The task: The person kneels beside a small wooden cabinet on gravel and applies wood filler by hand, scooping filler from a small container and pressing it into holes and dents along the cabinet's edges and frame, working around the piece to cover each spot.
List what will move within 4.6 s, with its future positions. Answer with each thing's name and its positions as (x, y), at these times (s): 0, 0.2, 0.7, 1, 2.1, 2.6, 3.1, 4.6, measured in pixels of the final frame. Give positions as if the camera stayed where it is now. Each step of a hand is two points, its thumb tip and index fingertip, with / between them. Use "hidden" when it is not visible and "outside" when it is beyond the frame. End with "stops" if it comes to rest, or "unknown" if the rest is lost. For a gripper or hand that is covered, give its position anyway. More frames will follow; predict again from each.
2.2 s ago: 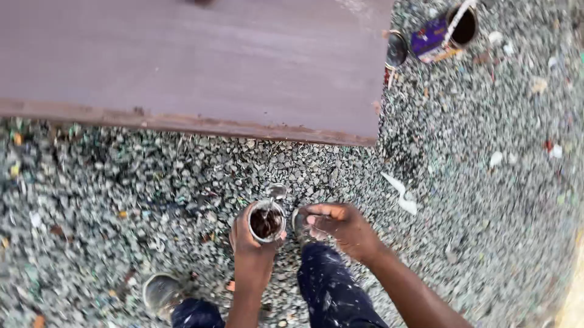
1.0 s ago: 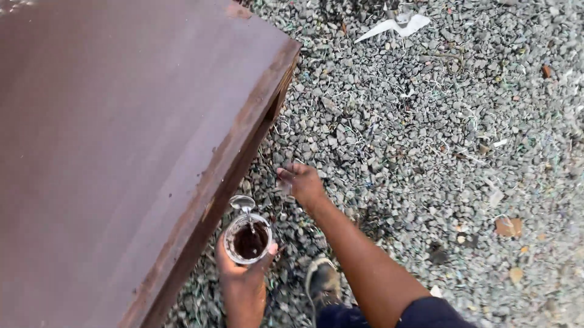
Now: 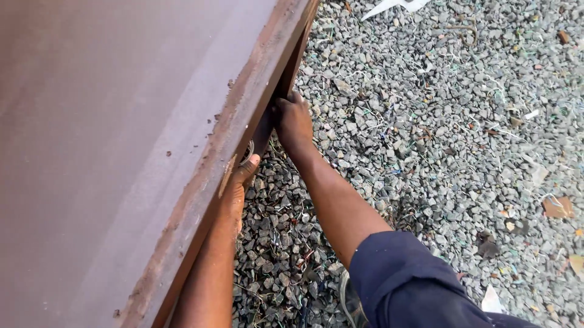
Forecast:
small clear cup of brown wood filler with spoon: (248, 151) (249, 148) (246, 142) (249, 142) (254, 140) (255, 143) (258, 141) (259, 136)
left hand: (260, 163)/(242, 144) (262, 164)/(245, 149) (266, 145)/(245, 131) (264, 144)/(242, 131) (274, 145)/(253, 141) (267, 149)/(251, 137) (273, 147)/(249, 135) (288, 144)/(243, 119)
right hand: (273, 111)/(274, 106) (275, 117)/(274, 111) (252, 162)/(253, 157) (274, 135)/(274, 133) (289, 117)/(289, 115) (277, 100)/(282, 103) (275, 101)/(281, 105) (293, 109)/(291, 103)

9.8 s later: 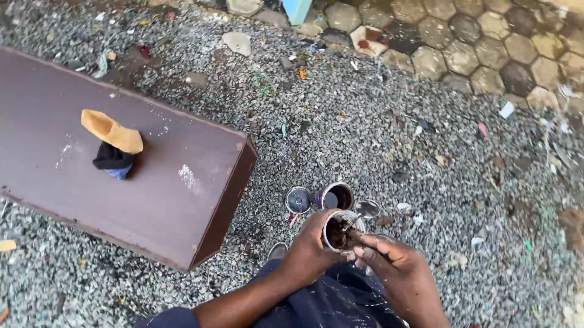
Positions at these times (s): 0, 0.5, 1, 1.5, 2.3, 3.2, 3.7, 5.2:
small clear cup of brown wood filler with spoon: (343, 231) (419, 101) (391, 18) outside outside outside outside (89, 83)
small plastic filler spreader: (362, 262) (465, 120) hidden hidden hidden outside outside (88, 84)
left hand: (355, 257)/(340, 212) (439, 111)/(407, 90) (413, 18)/(376, 13) outside outside outside outside (89, 74)/(97, 89)
right hand: (359, 253)/(352, 236) (463, 117)/(444, 107) outside/(403, 3) outside outside outside outside (82, 82)/(77, 85)

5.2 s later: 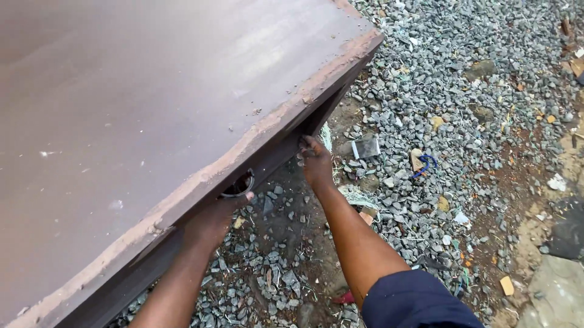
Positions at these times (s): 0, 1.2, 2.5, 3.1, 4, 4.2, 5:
small plastic filler spreader: (301, 158) hidden hidden (281, 175) (286, 171) (282, 167) hidden
left hand: (251, 200)/(225, 192) (246, 209)/(234, 192) (240, 210)/(238, 188) (240, 203)/(240, 183) (236, 199)/(230, 189) (234, 201)/(228, 191) (194, 244)/(187, 232)
right hand: (304, 148)/(306, 138) (300, 146)/(306, 138) (280, 156)/(292, 154) (284, 159)/(284, 162) (283, 160)/(284, 155) (280, 161)/(281, 155) (256, 191)/(257, 182)

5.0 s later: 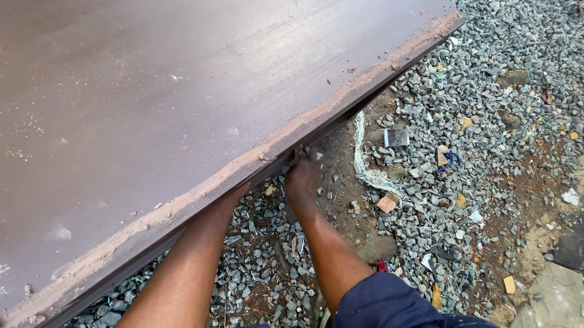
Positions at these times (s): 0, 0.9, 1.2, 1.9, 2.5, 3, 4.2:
small clear cup of brown wood filler with spoon: hidden hidden (204, 212) (216, 285) (230, 259) (233, 266) (225, 298)
small plastic filler spreader: hidden hidden hidden (245, 179) (282, 150) (303, 155) (194, 300)
left hand: (230, 205)/(222, 193) (226, 209)/(214, 197) (212, 241)/(195, 228) (242, 294)/(205, 280) (256, 267)/(215, 250) (259, 275)/(219, 259) (193, 304)/(210, 286)
right hand: (296, 161)/(296, 153) (297, 159)/(291, 151) (284, 174)/(279, 171) (255, 188)/(248, 190) (304, 155)/(293, 160) (300, 161)/(296, 159) (200, 322)/(196, 327)

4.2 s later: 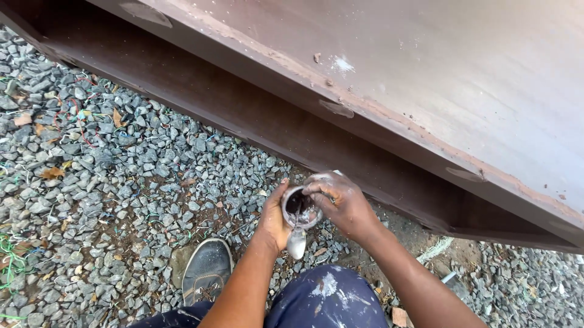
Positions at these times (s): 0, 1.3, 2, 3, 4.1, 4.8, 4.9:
small clear cup of brown wood filler with spoon: (301, 207) (301, 193) (300, 195) (304, 202) (298, 212) (304, 212) (305, 213)
small plastic filler spreader: (327, 179) (329, 176) hidden (345, 194) (327, 156) (375, 179) (379, 177)
left hand: (288, 185)/(300, 191) (281, 182)/(284, 188) (283, 177)/(288, 185) (282, 187)/(293, 189) (280, 193)/(288, 197) (286, 194)/(292, 199) (287, 194)/(294, 199)
right hand: (311, 193)/(305, 192) (312, 202)/(303, 197) (305, 209)/(300, 217) (330, 179)/(329, 179) (321, 164)/(318, 162) (378, 191)/(374, 190) (378, 185)/(373, 183)

